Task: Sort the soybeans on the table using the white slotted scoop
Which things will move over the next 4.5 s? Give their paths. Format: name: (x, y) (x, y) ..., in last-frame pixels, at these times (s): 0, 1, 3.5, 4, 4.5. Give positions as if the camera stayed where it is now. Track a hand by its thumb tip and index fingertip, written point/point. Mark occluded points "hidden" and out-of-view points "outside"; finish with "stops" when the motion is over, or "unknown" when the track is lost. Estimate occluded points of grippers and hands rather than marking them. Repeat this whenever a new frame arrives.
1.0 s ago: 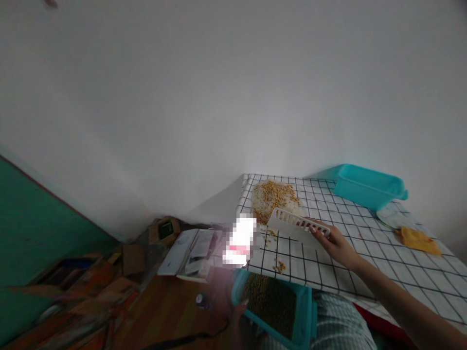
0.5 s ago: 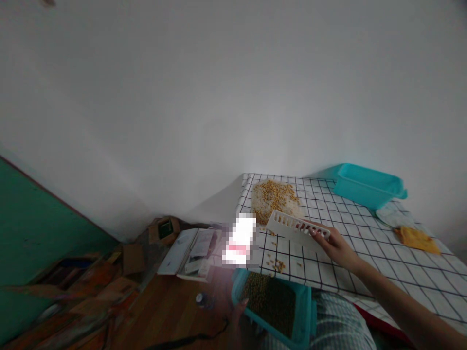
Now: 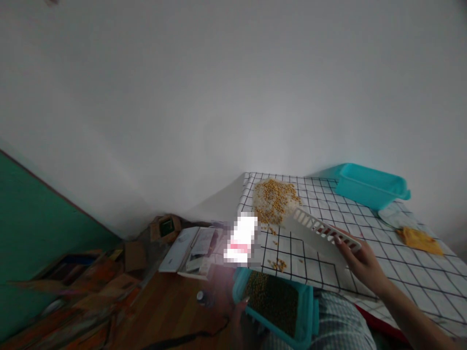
white slotted scoop: (320, 231) (291, 307) (300, 238) (293, 239) (291, 267)
right hand: (334, 242)/(323, 226) (320, 345)/(292, 312) (312, 241)/(301, 230) (308, 244)/(296, 232) (309, 265)/(293, 256)

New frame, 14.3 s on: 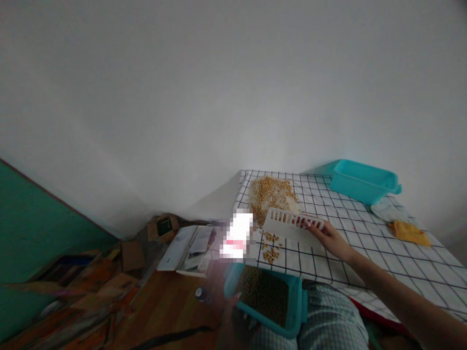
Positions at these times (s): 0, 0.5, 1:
white slotted scoop: (293, 226) (294, 234) (302, 234)
right hand: (306, 224)/(297, 222) (308, 234)/(297, 228) (315, 232)/(306, 231)

